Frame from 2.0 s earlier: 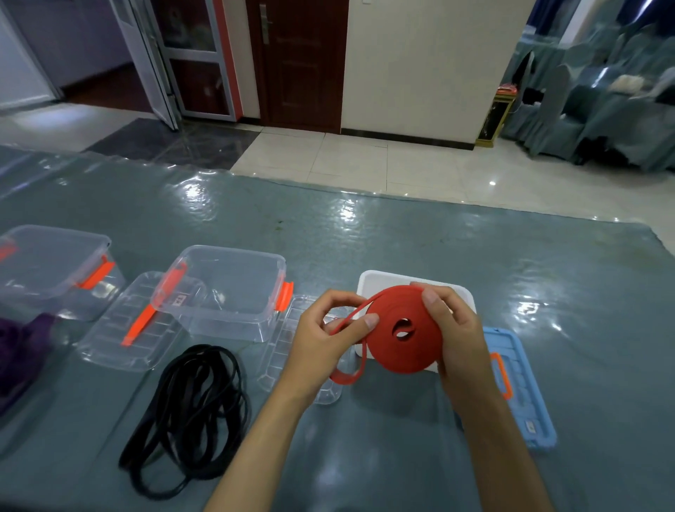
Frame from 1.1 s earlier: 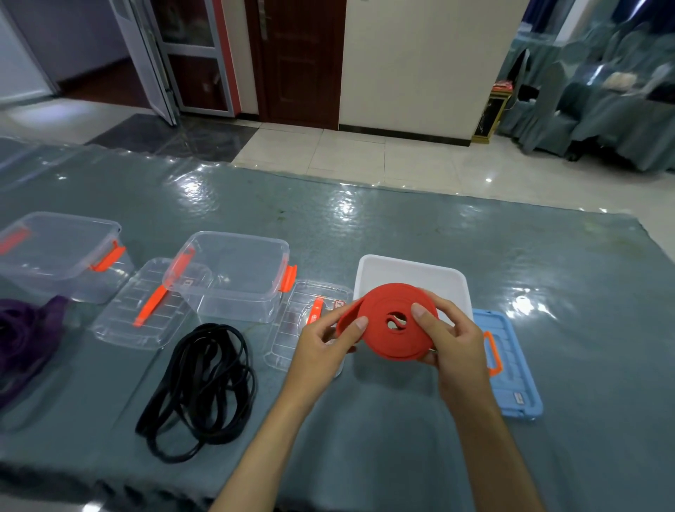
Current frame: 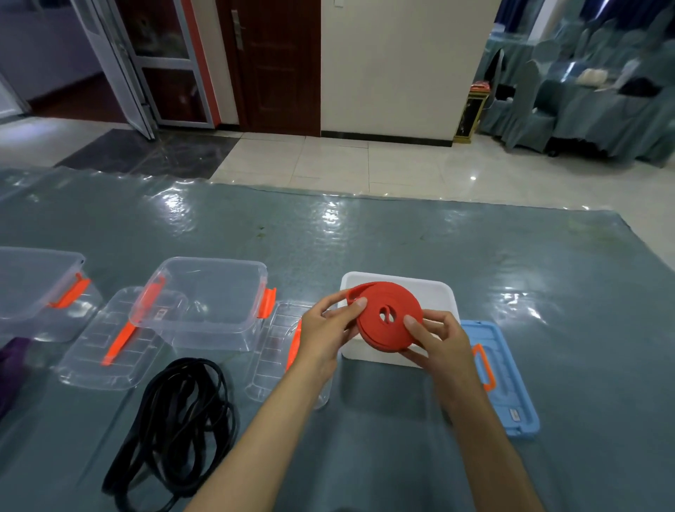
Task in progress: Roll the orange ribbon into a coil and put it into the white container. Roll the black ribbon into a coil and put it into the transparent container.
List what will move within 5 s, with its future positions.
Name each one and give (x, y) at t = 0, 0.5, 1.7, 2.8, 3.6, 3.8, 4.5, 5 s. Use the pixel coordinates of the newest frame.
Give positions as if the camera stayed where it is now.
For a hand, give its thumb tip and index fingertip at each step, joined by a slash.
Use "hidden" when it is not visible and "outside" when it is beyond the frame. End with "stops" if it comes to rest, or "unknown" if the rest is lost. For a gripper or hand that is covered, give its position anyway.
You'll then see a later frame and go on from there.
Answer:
black ribbon: (177, 429) (177, 429) (177, 429) (177, 429) (218, 431) (220, 434) (183, 406) (187, 373)
left hand: (366, 303)/(358, 293) (383, 290)/(376, 285) (362, 309)/(377, 301) (238, 440)/(241, 430) (100, 496)/(110, 479) (109, 474)/(106, 469) (56, 294)/(76, 275) (68, 238)/(88, 223)
right hand: (405, 318)/(414, 313) (410, 305)/(412, 300) (408, 334)/(407, 320) (321, 429)/(318, 418) (158, 450)/(171, 435) (163, 465)/(179, 442) (98, 311)/(105, 285) (110, 256)/(113, 247)

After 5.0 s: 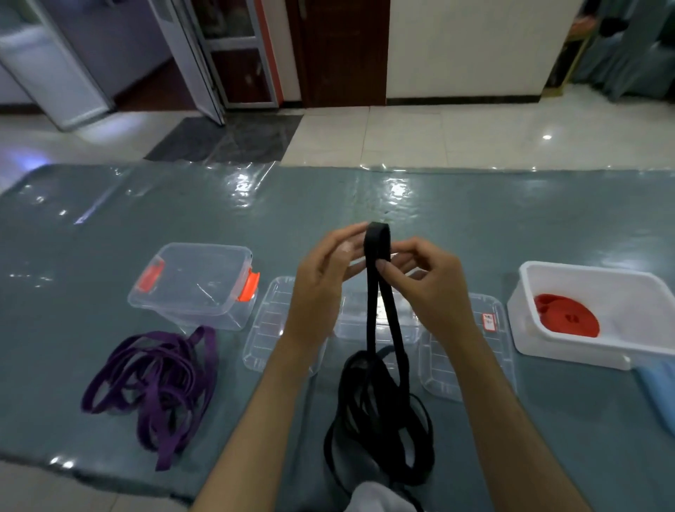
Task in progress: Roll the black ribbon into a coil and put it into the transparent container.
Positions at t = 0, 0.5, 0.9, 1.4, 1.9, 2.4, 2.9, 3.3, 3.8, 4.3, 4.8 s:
black ribbon: (382, 369) (381, 369) (384, 371) (384, 363) (382, 352) (381, 361) (376, 378) (379, 380) (378, 376) (380, 370) (383, 369)
left hand: (350, 248)/(366, 232) (372, 263)/(370, 242) (385, 263)/(388, 237) (360, 222)/(357, 198) (322, 175)/(312, 146) (288, 183)/(281, 154) (380, 273)/(378, 260) (394, 284)/(389, 275) (395, 271)/(392, 264) (409, 272)/(401, 251) (398, 274)/(393, 255)
right hand: (378, 264)/(383, 255) (383, 266)/(391, 251) (402, 280)/(386, 256) (369, 322)/(363, 314) (367, 309)/(370, 307) (368, 311)/(365, 303) (436, 255)/(408, 256) (415, 266)/(407, 257) (416, 255)/(411, 252) (417, 263)/(405, 269) (415, 264)/(410, 260)

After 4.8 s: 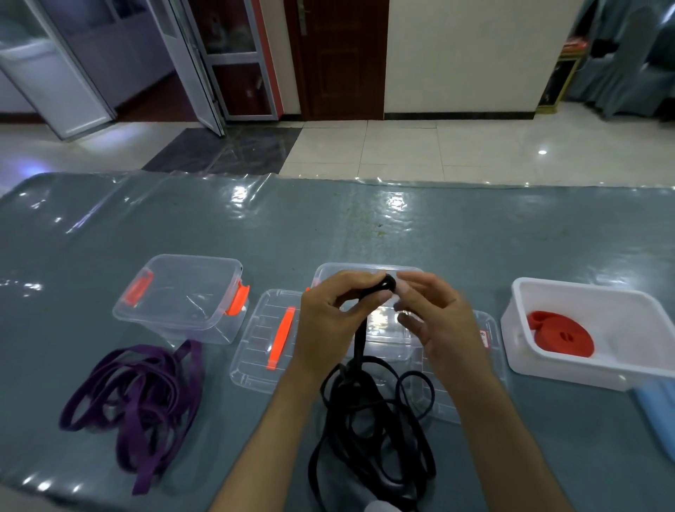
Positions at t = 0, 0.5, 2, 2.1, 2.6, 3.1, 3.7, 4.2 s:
black ribbon: (371, 389) (379, 394) (402, 289) (406, 288) (388, 294) (386, 309) (396, 304) (408, 281)
left hand: (381, 293)/(377, 273) (397, 301)/(398, 275) (394, 287)/(393, 266) (397, 289)/(391, 273) (389, 299)/(380, 266) (381, 304)/(373, 282) (387, 314)/(380, 287) (397, 298)/(391, 263)
right hand: (399, 284)/(394, 278) (419, 288)/(418, 273) (413, 283)/(422, 281) (412, 281)/(419, 269) (410, 296)/(416, 289) (404, 319)/(419, 314) (411, 307)/(420, 295) (430, 285)/(436, 273)

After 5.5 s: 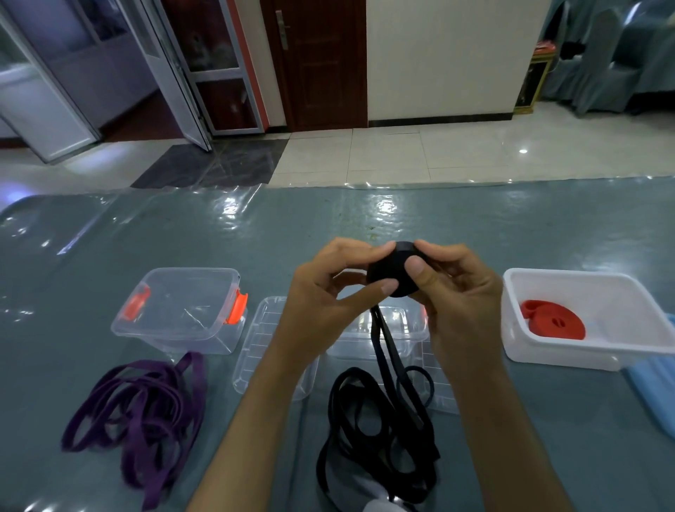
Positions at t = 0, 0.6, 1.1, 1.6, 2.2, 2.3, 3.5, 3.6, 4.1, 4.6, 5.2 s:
black ribbon: (397, 270) (398, 269) (388, 262) (400, 257) (383, 267) (386, 262) (403, 305) (404, 305) (377, 317) (368, 298) (363, 297)
left hand: (388, 283)/(387, 244) (384, 278)/(381, 242) (371, 265)/(363, 238) (383, 261)/(376, 238) (374, 260)/(372, 245) (376, 256)/(371, 242) (395, 310)/(386, 282) (392, 316)/(388, 294) (359, 313)/(355, 285) (344, 299)/(345, 268) (337, 286)/(346, 264)
right hand: (415, 262)/(415, 248) (409, 266)/(425, 257) (406, 272)/(420, 256) (411, 250)/(420, 218) (394, 263)/(410, 258) (396, 256)/(402, 235) (411, 297)/(424, 273) (416, 300)/(427, 284) (393, 318)/(414, 305) (385, 296)/(396, 274) (375, 291)/(400, 279)

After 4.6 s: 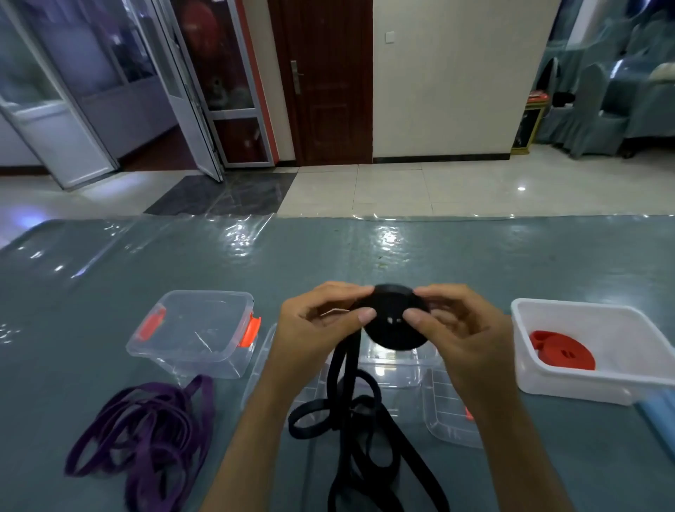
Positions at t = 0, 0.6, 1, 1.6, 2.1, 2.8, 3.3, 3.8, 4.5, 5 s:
black ribbon: (393, 317) (385, 318) (384, 312) (392, 313) (411, 333) (422, 332) (426, 319) (414, 319) (412, 325) (424, 306)
left hand: (371, 318)/(372, 289) (361, 307)/(369, 286) (362, 306)/(365, 285) (359, 313)/(356, 301) (359, 354)/(341, 344) (381, 369)/(381, 342) (356, 337)/(368, 338) (351, 350)/(352, 338) (359, 339)/(357, 310) (392, 304)/(389, 288)
right hand: (410, 315)/(420, 295) (398, 312)/(420, 301) (385, 310)/(394, 277) (394, 307)/(397, 283) (414, 328)/(417, 301) (423, 325)/(427, 299) (426, 309)/(434, 287) (413, 311)/(417, 289) (408, 322)/(409, 295) (420, 307)/(418, 274)

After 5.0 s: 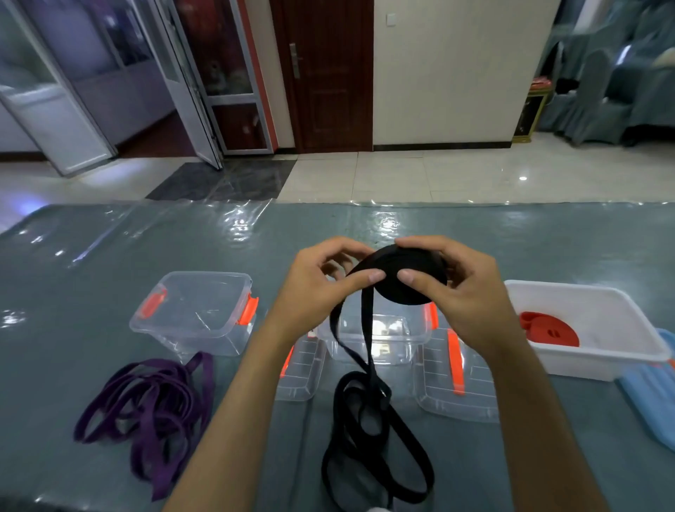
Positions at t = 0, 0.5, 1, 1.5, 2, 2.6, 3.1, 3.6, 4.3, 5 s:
black ribbon: (406, 274) (404, 286) (399, 316) (397, 310) (396, 313) (408, 315) (404, 315) (402, 326) (411, 318) (427, 302)
left hand: (377, 273)/(374, 258) (384, 275)/(381, 252) (382, 302)/(377, 282) (369, 307)/(371, 275) (380, 299)/(380, 277) (390, 301)/(397, 280) (386, 303)/(384, 291) (377, 322)/(377, 311) (357, 369)/(357, 359) (304, 319)/(313, 318)
right hand: (403, 275)/(400, 243) (419, 264)/(425, 251) (412, 301)/(411, 273) (406, 303)/(403, 276) (393, 308)/(398, 283) (401, 309)/(396, 278) (398, 311)/(395, 283) (397, 324)/(399, 298) (409, 307)/(411, 282) (422, 288)/(425, 266)

